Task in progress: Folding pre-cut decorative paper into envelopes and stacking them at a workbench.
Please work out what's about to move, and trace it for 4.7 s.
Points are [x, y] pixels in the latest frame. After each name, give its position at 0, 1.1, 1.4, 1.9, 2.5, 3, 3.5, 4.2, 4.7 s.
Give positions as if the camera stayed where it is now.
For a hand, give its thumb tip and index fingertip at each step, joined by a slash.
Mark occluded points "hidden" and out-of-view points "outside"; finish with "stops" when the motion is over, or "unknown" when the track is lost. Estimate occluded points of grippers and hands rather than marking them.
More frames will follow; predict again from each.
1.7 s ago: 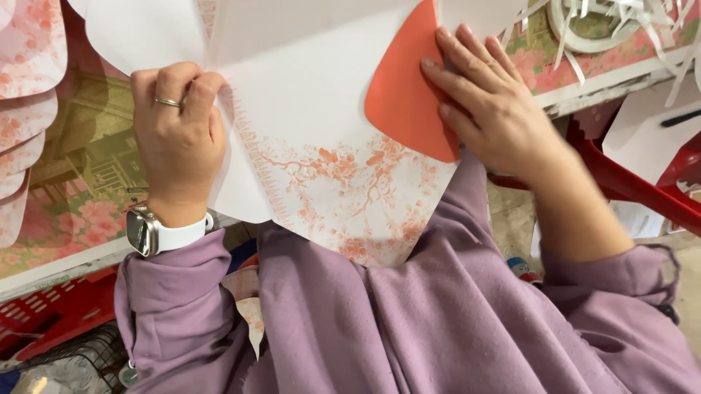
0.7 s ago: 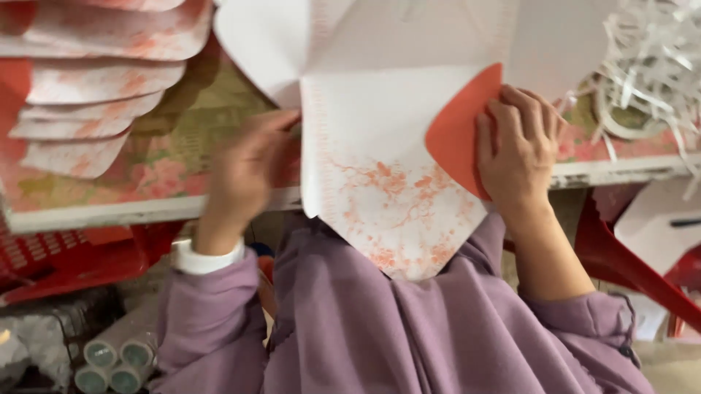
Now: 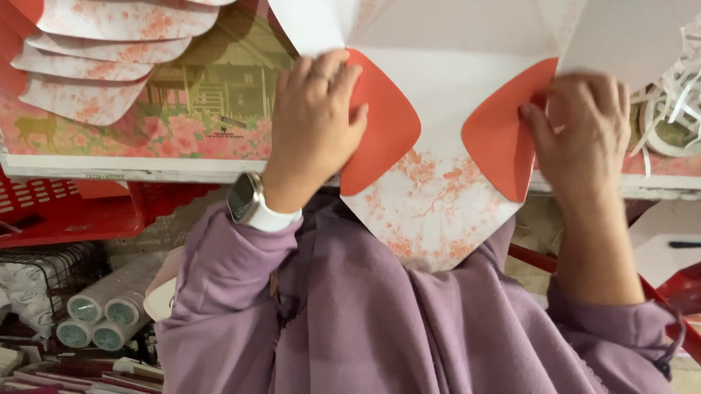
coral floral paper envelope: [438, 126] [452, 129] [454, 95] outside outside stops
coral floral paper envelope: hidden outside outside [505, 34] [452, 125] [461, 115] [465, 111] [446, 111] [444, 124]
left hand: [357, 104]/[354, 66] [362, 153]/[356, 108] [345, 145]/[341, 123] outside [335, 81]/[346, 52] [353, 63]/[354, 62] [346, 65]/[347, 57] [369, 111]/[355, 62] [353, 92]/[369, 22]
right hand: [526, 107]/[548, 86] [454, 170]/[472, 146] [511, 162]/[506, 146] [470, 192]/[455, 182] [568, 71]/[569, 51] [567, 83]/[565, 80] [537, 103]/[548, 69] [535, 101]/[542, 70] [540, 98]/[556, 50]

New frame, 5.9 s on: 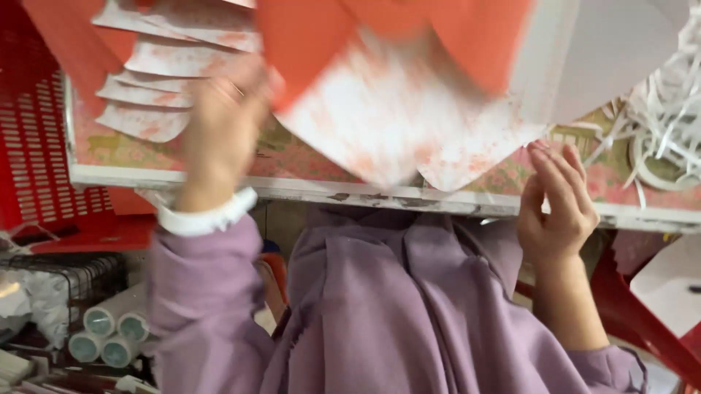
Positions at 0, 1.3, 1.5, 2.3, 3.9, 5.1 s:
coral floral paper envelope: [389, 49] hidden hidden hidden hidden outside
coral floral paper envelope: hidden [437, 154] [442, 153] [437, 148] [436, 158] [459, 140]
left hand: [285, 74]/[292, 57] [351, 100]/[362, 86] [366, 93]/[371, 88] [339, 133]/[349, 100] [372, 120]/[383, 68] [370, 158]/[371, 138]
right hand: [537, 178]/[522, 160] [553, 98]/[554, 92] [550, 121]/[549, 108] [532, 137]/[529, 110] [525, 136]/[535, 117] [490, 195]/[486, 180]

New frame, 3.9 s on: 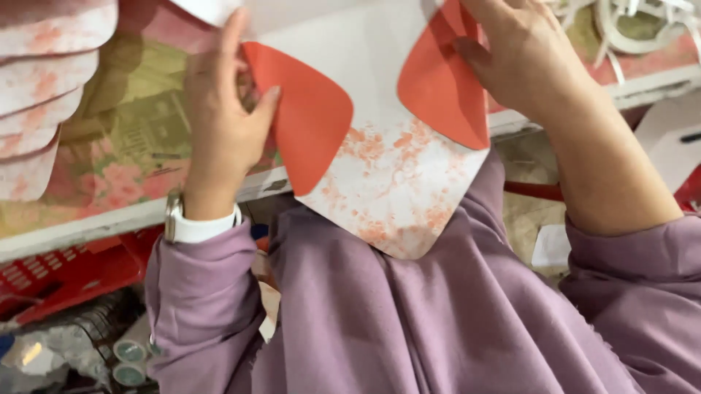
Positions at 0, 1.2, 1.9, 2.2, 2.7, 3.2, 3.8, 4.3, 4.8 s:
coral floral paper envelope: outside outside [357, 92] [368, 101] [360, 104] [359, 105] [361, 106] stops
coral floral paper envelope: [372, 98] [381, 75] outside outside outside outside hidden hidden hidden
left hand: [268, 85]/[240, 13] [270, 143]/[268, 113] [219, 71]/[211, 30] [253, 102]/[242, 73] [241, 83]/[238, 83] [243, 80]/[239, 75] [215, 117]/[190, 95] [302, 132]/[258, 87] [265, 102]/[237, 43]
right hand: [461, 39]/[466, 9] [431, 137]/[420, 123] [443, 226]/[427, 222] [472, 19]/outside [470, 9]/outside [465, 53]/[459, 8] [462, 54]/[448, 18] [449, 58]/[441, 29] [455, 51]/outside

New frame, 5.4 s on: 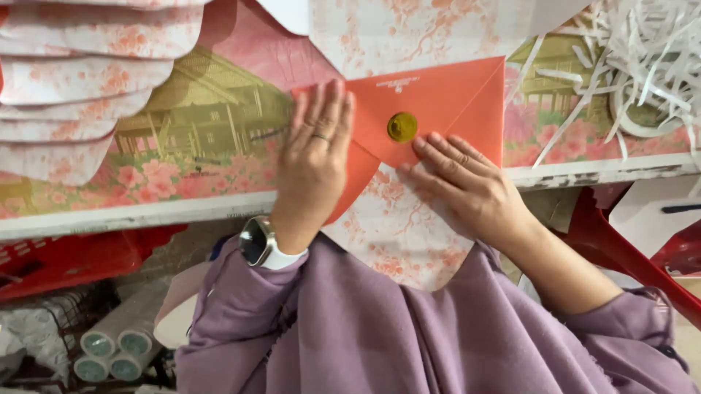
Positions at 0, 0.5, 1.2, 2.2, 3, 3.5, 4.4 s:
coral floral paper envelope: [400, 142] [413, 126] [397, 133] [410, 129] [249, 26] outside outside
coral floral paper envelope: [416, 24] [416, 24] [416, 24] [416, 24] [416, 24] [441, 18] [407, 127]
left hand: [338, 131]/[360, 100] [312, 179]/[310, 146] [317, 143]/[307, 121] [315, 147]/[331, 112] [67, 18]/[99, 7] outside [308, 107]/[313, 44]
right hand: [424, 177]/[411, 155] [461, 175]/[474, 153] [403, 168]/[406, 87] [409, 162]/[386, 125] [576, 85]/[559, 60] [468, 157]/[477, 145] [479, 39]/[492, 5]

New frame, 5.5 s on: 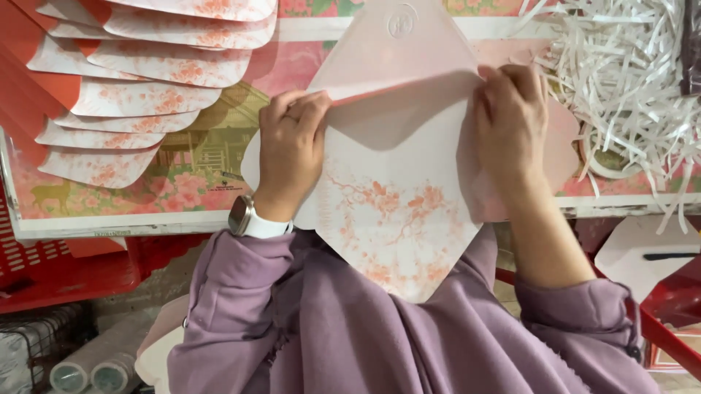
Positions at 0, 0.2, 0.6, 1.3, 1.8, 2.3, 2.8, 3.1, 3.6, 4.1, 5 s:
left hand: [322, 112]/[330, 101] [319, 128]/[325, 115] [304, 133]/[305, 123] [308, 129]/[309, 132] [308, 129]/[309, 130] [302, 131]/[308, 133] [309, 127]/[311, 128] [307, 128]/[312, 129] [345, 158]/[365, 128] [434, 189]/[448, 157] [437, 193]/[447, 153]
right hand: [484, 92]/[483, 71] [490, 106]/[487, 94] [492, 103]/[485, 108] [473, 148]/[473, 119] [470, 147]/[465, 124] [466, 151]/[463, 119] [471, 140]/[477, 107] [472, 139]/[479, 105] [472, 141]/[480, 104] [469, 136]/[476, 101] [478, 197]/[478, 142]

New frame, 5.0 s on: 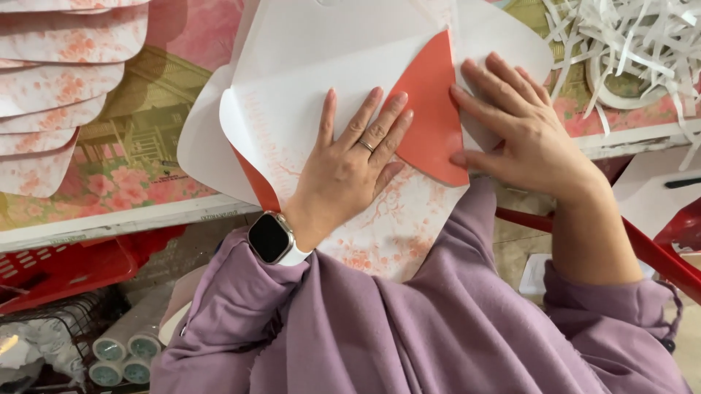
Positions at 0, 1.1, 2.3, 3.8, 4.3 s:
left hand: [407, 161]/[413, 112] [231, 155]/[228, 118] [269, 131]/[243, 81] [318, 134]/[342, 86] [328, 127]/[355, 93]
right hand: [456, 159]/[453, 91] [451, 106]/[439, 74] [438, 92]/[431, 55] [392, 106]/[378, 78] [380, 117]/[360, 93]

